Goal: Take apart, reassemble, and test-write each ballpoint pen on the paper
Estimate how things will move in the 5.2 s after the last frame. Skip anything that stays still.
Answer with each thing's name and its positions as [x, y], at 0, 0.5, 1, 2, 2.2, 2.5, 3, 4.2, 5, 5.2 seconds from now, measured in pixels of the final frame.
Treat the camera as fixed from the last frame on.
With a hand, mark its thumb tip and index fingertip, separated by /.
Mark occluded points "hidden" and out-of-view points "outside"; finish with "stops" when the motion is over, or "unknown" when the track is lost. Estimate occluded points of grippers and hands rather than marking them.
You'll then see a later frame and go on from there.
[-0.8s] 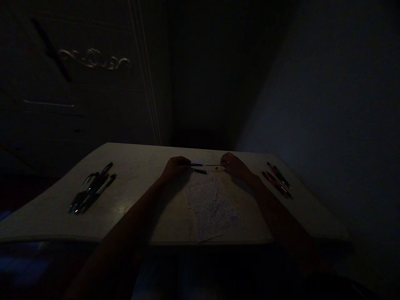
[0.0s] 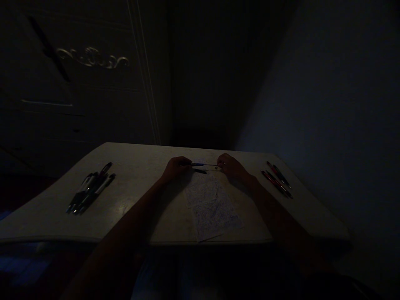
thin ink refill: [211, 165] [211, 165] [210, 165] [210, 167] [209, 167] [208, 168] [207, 167] [206, 160] [203, 160] [202, 161]
dark pen grip section: [201, 172] [201, 172] [201, 172] [201, 172] [201, 172] [201, 172] [201, 172] [201, 172] [209, 168] [216, 160]
right hand: [219, 165]/[218, 166] [218, 165]/[216, 166] [218, 165]/[216, 167] [217, 166]/[215, 168] [216, 167]/[214, 169] [215, 166]/[213, 169] [214, 166]/[211, 168] [217, 153]/[215, 153] [212, 169]/[210, 169] [218, 162]/[218, 162]

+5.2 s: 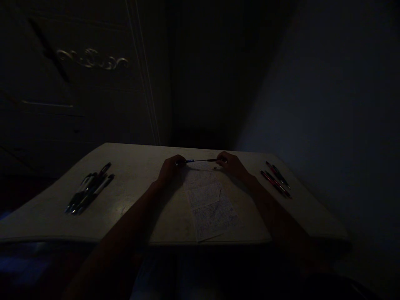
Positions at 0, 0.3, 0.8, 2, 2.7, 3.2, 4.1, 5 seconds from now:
blue ballpoint pen body: [188, 162] [187, 162] [189, 163] [196, 165] [194, 159] stops
dark pen grip section: [214, 160] [213, 161] [211, 162] [206, 165] [206, 161] stops
right hand: [217, 162]/[217, 162] [217, 162]/[217, 161] [214, 164]/[214, 163] [209, 165]/[208, 167] [209, 161]/[209, 164] [211, 159]/[211, 163] stops

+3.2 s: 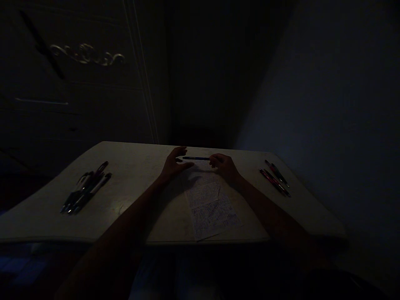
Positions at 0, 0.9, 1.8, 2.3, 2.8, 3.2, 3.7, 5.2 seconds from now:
left hand: [193, 162]/[186, 150] [191, 157]/[187, 161] [191, 158]/[187, 159] [192, 160]/[187, 155] [191, 163]/[189, 155] [192, 159]/[189, 162] [190, 161]/[190, 160] [184, 161]/[184, 161]

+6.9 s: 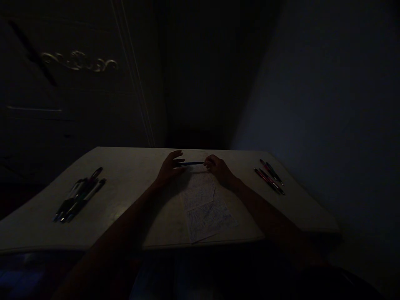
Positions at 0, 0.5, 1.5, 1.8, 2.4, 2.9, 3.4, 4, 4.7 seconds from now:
left hand: [186, 168]/[183, 154] [182, 161]/[180, 162] [185, 161]/[182, 167] [186, 165]/[182, 157] [185, 164]/[184, 165] [184, 166]/[184, 164] [181, 163]/[180, 160] [183, 165]/[182, 161] [186, 159]/[181, 154]
right hand: [206, 162]/[206, 164] [208, 160]/[208, 161] [208, 159]/[208, 161] [208, 160]/[208, 162] [207, 162]/[206, 162] [206, 161]/[205, 163] [203, 161]/[203, 156] [202, 165]/[201, 165] [202, 163]/[200, 162]

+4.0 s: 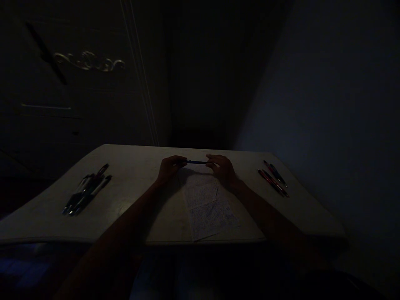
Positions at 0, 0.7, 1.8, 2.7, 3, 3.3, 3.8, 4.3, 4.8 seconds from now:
blue ballpoint pen body: [194, 163] [195, 160] [192, 159] [176, 173] [176, 172] [175, 172] [177, 174] [185, 171] [190, 183]
left hand: [187, 164]/[186, 160] [190, 158]/[184, 153] [183, 151]/[181, 153] [174, 154]/[176, 153] [169, 155]/[173, 151] [169, 157]/[171, 154] [166, 157]/[170, 153] [171, 152]/[182, 149] [186, 158]/[190, 155]
right hand: [206, 165]/[204, 165] [206, 162]/[203, 162] [210, 152]/[203, 166] [206, 157]/[201, 170] [205, 158]/[200, 171] [206, 158]/[200, 171] [205, 158]/[200, 171] [197, 167]/[194, 170] [185, 182]/[189, 179]

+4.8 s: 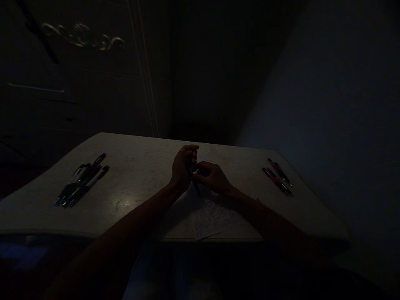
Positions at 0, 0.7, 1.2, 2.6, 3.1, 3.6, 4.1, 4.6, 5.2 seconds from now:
blue ballpoint pen body: [193, 178] [220, 162] [210, 171] [208, 173] stops
left hand: [190, 151]/[195, 148] [187, 160]/[188, 155] unknown
right hand: [188, 177]/[192, 173] [215, 146]/[208, 163] [192, 177]/[192, 174] [192, 180]/[192, 180] [192, 181]/[191, 181] [193, 182]/[192, 182] [193, 182]/[193, 182] [192, 184]/[192, 184] [193, 186]/[193, 185]

